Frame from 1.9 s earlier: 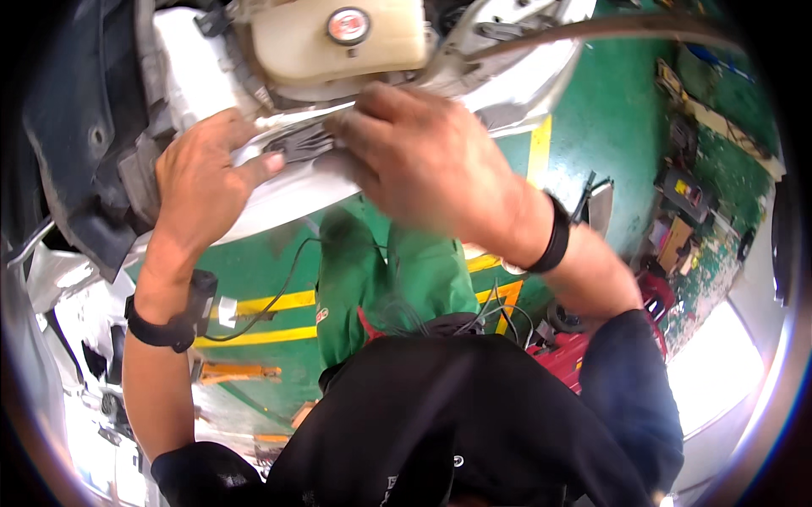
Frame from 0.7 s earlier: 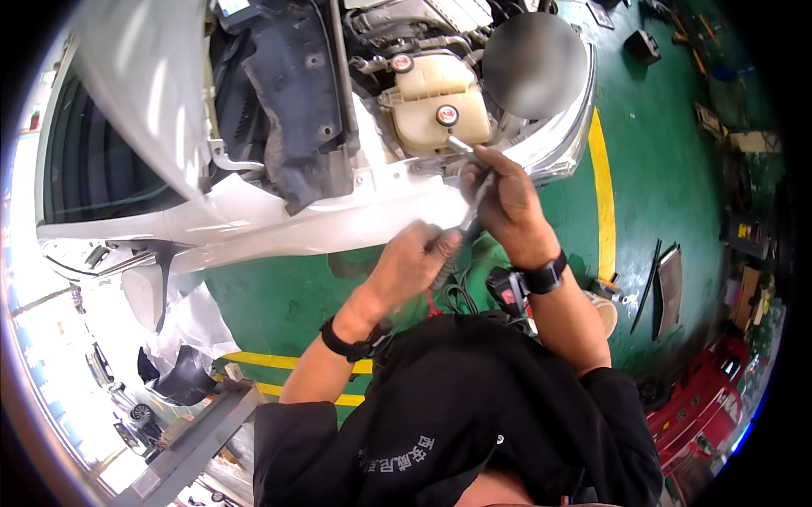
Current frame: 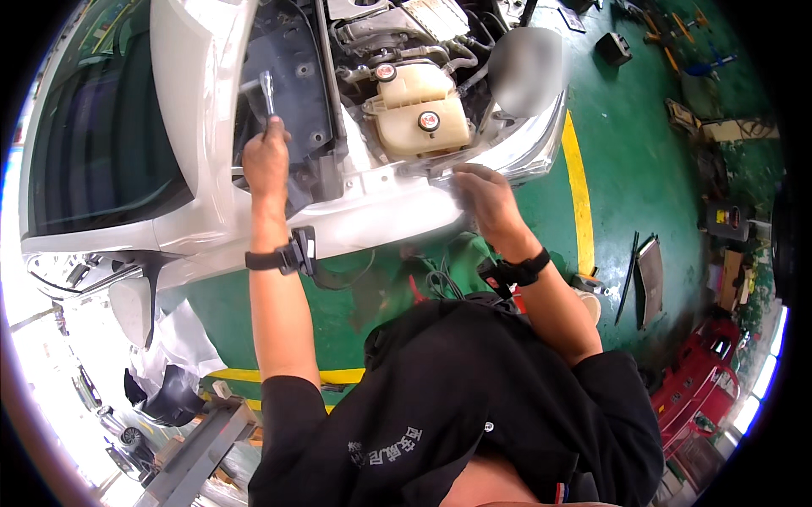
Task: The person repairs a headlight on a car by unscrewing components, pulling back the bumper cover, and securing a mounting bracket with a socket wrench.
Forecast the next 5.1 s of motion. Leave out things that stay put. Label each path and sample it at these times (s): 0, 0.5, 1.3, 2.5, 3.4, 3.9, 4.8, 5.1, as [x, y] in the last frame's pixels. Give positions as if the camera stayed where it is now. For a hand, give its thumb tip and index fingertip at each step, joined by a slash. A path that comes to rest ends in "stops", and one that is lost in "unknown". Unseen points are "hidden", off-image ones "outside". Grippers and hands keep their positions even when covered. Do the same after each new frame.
ratchet socket wrench: [270, 112] [287, 90] [241, 105] hidden hidden hidden hidden hidden
headlight assembly with gray mounting tab: [520, 155] [520, 155] [520, 155] [518, 144] [518, 132] [504, 145] [483, 139] [473, 131]
left hand: [275, 118]/[285, 139] [296, 101]/[274, 115] [255, 122]/[240, 141] [386, 162]/[379, 168] [385, 173]/[371, 179] [385, 173]/[373, 178] [398, 173]/[383, 178] [397, 178]/[387, 175]
right hand: [460, 176]/[453, 172] [525, 207]/[520, 204] [505, 199]/[500, 198] [569, 112]/[558, 129] [568, 96]/[550, 98] [572, 108]/[572, 111] [414, 181]/[416, 173] [415, 176]/[413, 168]

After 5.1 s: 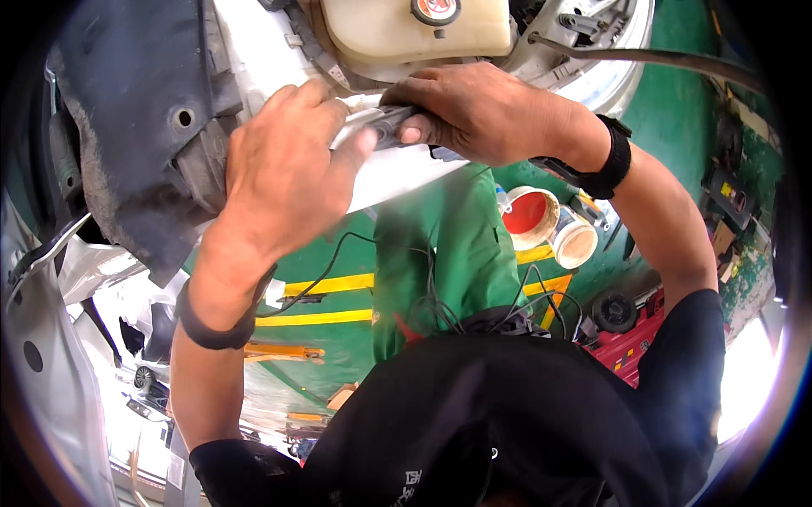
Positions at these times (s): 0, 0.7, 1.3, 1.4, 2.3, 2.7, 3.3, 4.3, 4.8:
headlight assembly with gray mounting tab: [586, 91] [577, 94] [540, 98] [537, 95] [510, 108] [532, 117] [541, 86] [543, 79] [553, 70]
left hand: [361, 137]/[340, 127] [350, 159]/[343, 136] [303, 182]/[291, 153] [299, 189]/[286, 157] [325, 214]/[258, 175] [319, 202]/[261, 174] [291, 174]/[262, 142] [218, 163]/[236, 130] [249, 170]/[249, 134]
right hand: [402, 134]/[396, 103] [400, 148]/[413, 123] [352, 159]/[369, 136] [345, 164]/[365, 140] [289, 132]/[325, 143] [296, 135]/[328, 135] [299, 125]/[307, 110] [350, 153]/[359, 128] [352, 136]/[358, 118]

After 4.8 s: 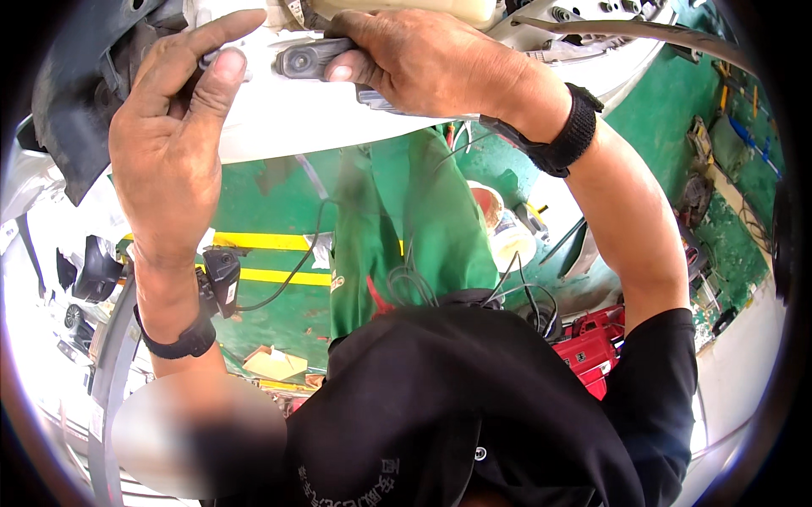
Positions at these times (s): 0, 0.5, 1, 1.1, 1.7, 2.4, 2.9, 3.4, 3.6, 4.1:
headlight assembly with gray mounting tab: [565, 63] [574, 72] [584, 75] [584, 75] [588, 72] [592, 77] [591, 83] [599, 102] [604, 112] [609, 123]
small metal bolt: [206, 61] [316, 63] [331, 61] [329, 63] [326, 53] [332, 54] [342, 62] [357, 57] [369, 58] [395, 61]
left hand: [240, 57]/[250, 26] [305, 78]/[304, 53] [318, 74]/[312, 54] [319, 75]/[312, 57] [335, 69]/[335, 38] [334, 73]/[326, 51] [341, 76]/[336, 52] [361, 75]/[352, 44] [385, 74]/[377, 45] [383, 75]/[362, 46]
right hand: [348, 65]/[357, 51] [361, 66]/[373, 53] [378, 73]/[375, 54] [380, 73]/[374, 53] [378, 65]/[376, 48] [381, 70]/[380, 50] [385, 74]/[382, 53] [383, 66]/[390, 48] [397, 66]/[398, 43] [423, 74]/[423, 52]

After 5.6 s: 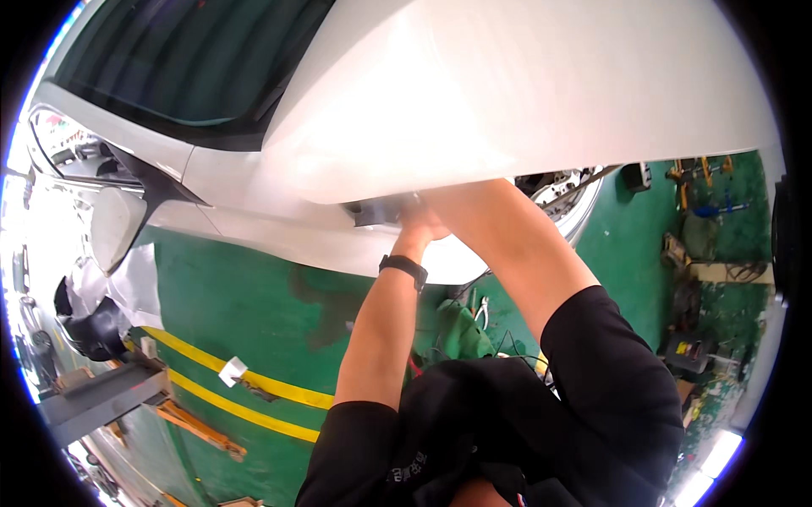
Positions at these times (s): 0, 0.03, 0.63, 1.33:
left hand: [462, 206]/[451, 188] [461, 207]/[450, 189] [449, 219]/[444, 214] [488, 227]/[476, 205]
right hand: [372, 130]/[379, 127] [371, 132]/[378, 128] [411, 151]/[410, 132] [535, 283]/[510, 273]

